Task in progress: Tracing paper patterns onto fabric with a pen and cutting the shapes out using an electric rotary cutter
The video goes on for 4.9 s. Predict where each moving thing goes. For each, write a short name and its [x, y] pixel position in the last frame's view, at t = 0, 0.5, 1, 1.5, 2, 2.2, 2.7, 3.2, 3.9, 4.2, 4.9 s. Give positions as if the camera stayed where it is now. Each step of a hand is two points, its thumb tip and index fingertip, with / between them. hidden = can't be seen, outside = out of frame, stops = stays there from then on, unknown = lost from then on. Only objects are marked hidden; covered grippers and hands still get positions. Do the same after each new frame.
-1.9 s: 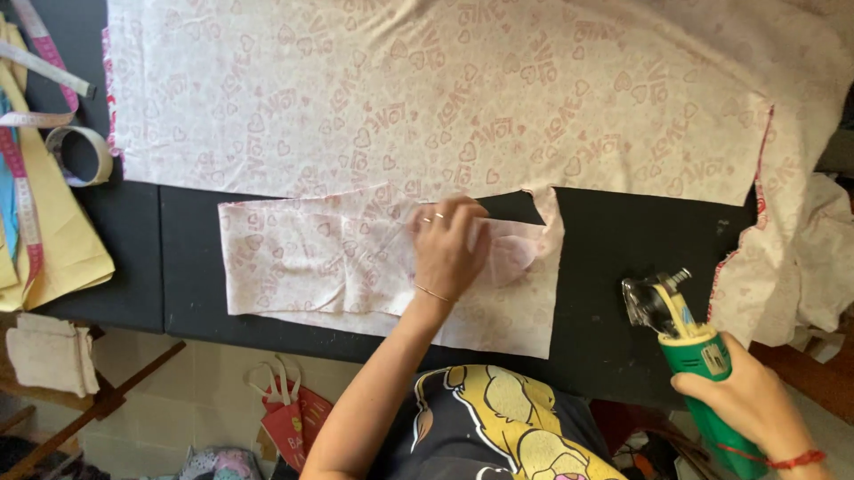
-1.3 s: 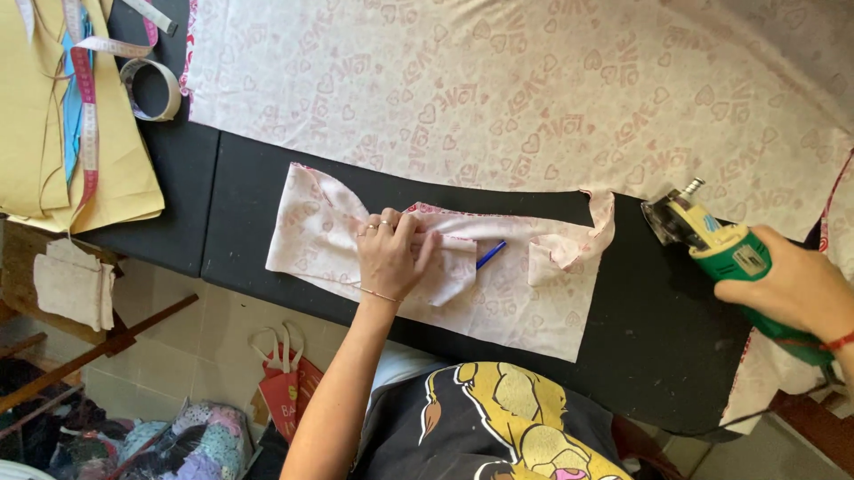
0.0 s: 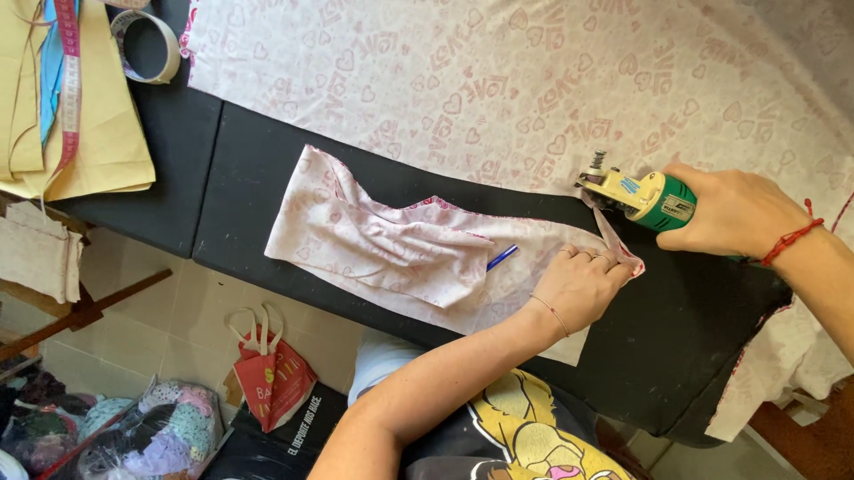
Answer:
green and cream electric rotary cutter: [659, 203] [594, 186] [525, 170] [461, 162] [459, 204] [450, 198] [428, 162] [381, 117] [272, 62] [223, 37] [200, 99]
thin fabric strip with wide end: [619, 247] [596, 260] [568, 268] [521, 278] [332, 169] [276, 177] stops
long fabric strip with bright pink hearts: [191, 29] [191, 29] [191, 29] [191, 29] [191, 29] [191, 29] [191, 29] [191, 29] [191, 29] [194, 53] [164, 56]
left hand: [613, 280]/[633, 265] [607, 308]/[631, 299] [612, 341]/[635, 336] [538, 374]/[567, 362] [264, 177]/[277, 149] [321, 154]/[329, 144] [321, 159]/[331, 148] [316, 157]/[324, 154] [313, 157]/[317, 141] [283, 119]/[294, 129] [115, 67]/[94, 32]
right hand: [666, 243]/[665, 185] [606, 227]/[605, 176] [535, 210]/[533, 161] [475, 204]/[477, 154] [447, 236]/[468, 203] [436, 229]/[456, 201] [413, 193]/[433, 159] [371, 154]/[393, 114] [271, 103]/[292, 69] [220, 87]/[248, 38] [150, 115]/[233, 105]

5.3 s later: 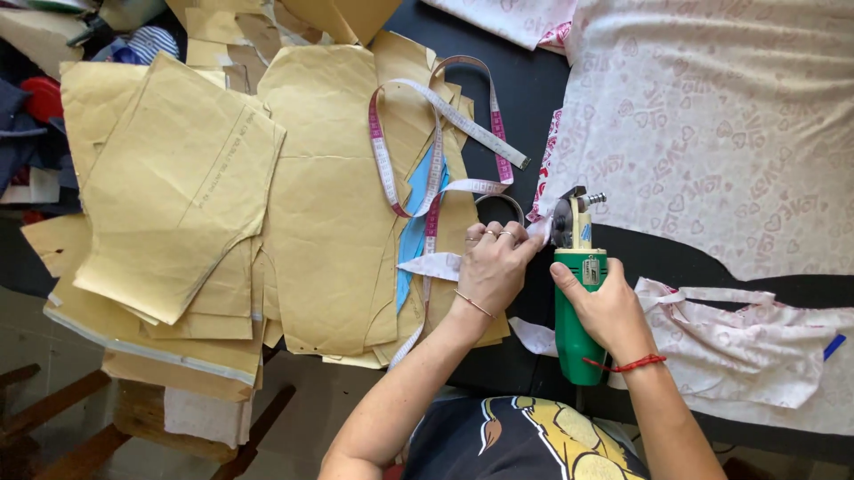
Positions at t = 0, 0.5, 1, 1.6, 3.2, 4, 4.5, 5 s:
green and cream electric rotary cutter: [580, 273] [588, 215] [601, 154] [619, 95] outside hidden hidden outside
long fabric strip with bright pink hearts: [540, 224] [537, 206] [531, 179] [518, 169] [512, 162] stops
left hand: [527, 247]/[539, 239] [501, 248]/[517, 240] [475, 240]/[489, 233] [464, 223]/[485, 212] outside outside outside outside
right hand: [552, 265]/[591, 271] [565, 196]/[607, 217] [581, 132]/[625, 159] [578, 82]/[626, 105] outside unknown

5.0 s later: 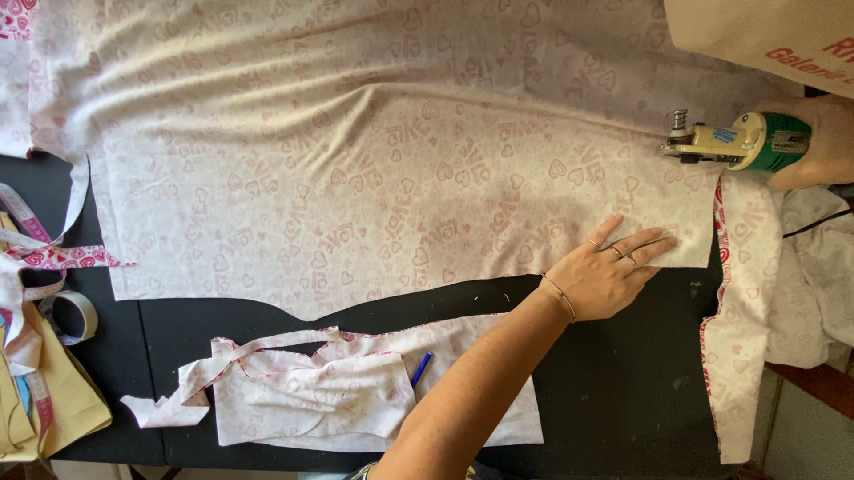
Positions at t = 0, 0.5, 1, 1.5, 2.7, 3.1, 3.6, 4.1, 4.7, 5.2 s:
green and cream electric rotary cutter: [767, 141] [702, 134] [610, 132] [667, 195] [682, 365] [612, 184] [615, 150] [579, 144] [500, 140] [414, 140]
large heart-print fabric sheet: [394, 147] [394, 147] [394, 147] [382, 144] [374, 154] stops
left hand: [648, 278]/[659, 264] [648, 278]/[656, 264] [640, 279]/[652, 263] [466, 286]/[471, 269] [467, 252]/[468, 228] [468, 249]/[468, 213] [468, 244]/[455, 199] [466, 247]/[457, 205] [463, 246]/[454, 204] [263, 219]/[267, 201]
right hand: [762, 183]/[747, 105] [716, 174]/[689, 106] [633, 169]/[608, 115] [667, 247]/[673, 192] [663, 403]/[688, 358] [612, 232]/[624, 160] [614, 192]/[610, 113] [585, 185]/[576, 126] [508, 181]/[497, 115] [424, 180]/[421, 130]

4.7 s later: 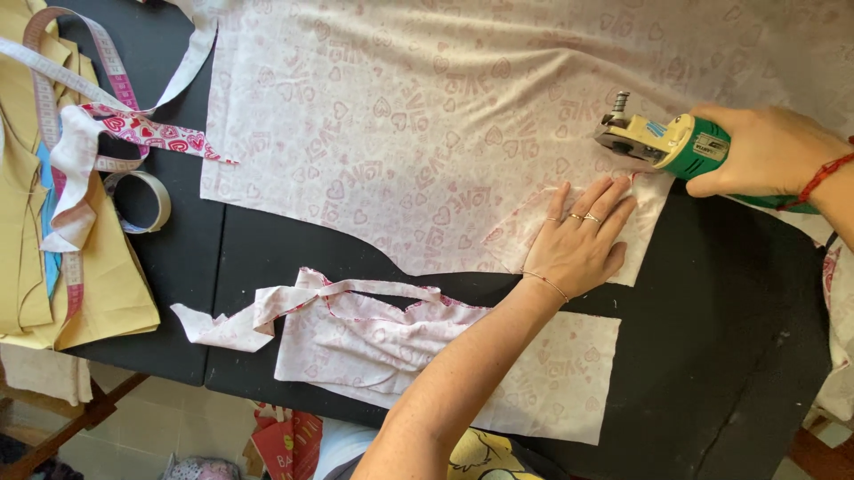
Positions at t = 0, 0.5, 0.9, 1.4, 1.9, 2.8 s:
green and cream electric rotary cutter: [691, 147] [613, 120] [556, 102] [454, 64] [346, 29] outside
left hand: [619, 242]/[632, 199] [419, 155]/[438, 137] [336, 171]/[348, 129] [332, 169]/[339, 126] [330, 168]/[333, 125] [322, 165]/[318, 125]
right hand: [691, 190]/[688, 120] [617, 165]/[615, 112] [557, 143]/[555, 86] [457, 107]/[457, 43] [352, 79]/[365, 34] [196, 42]/outside

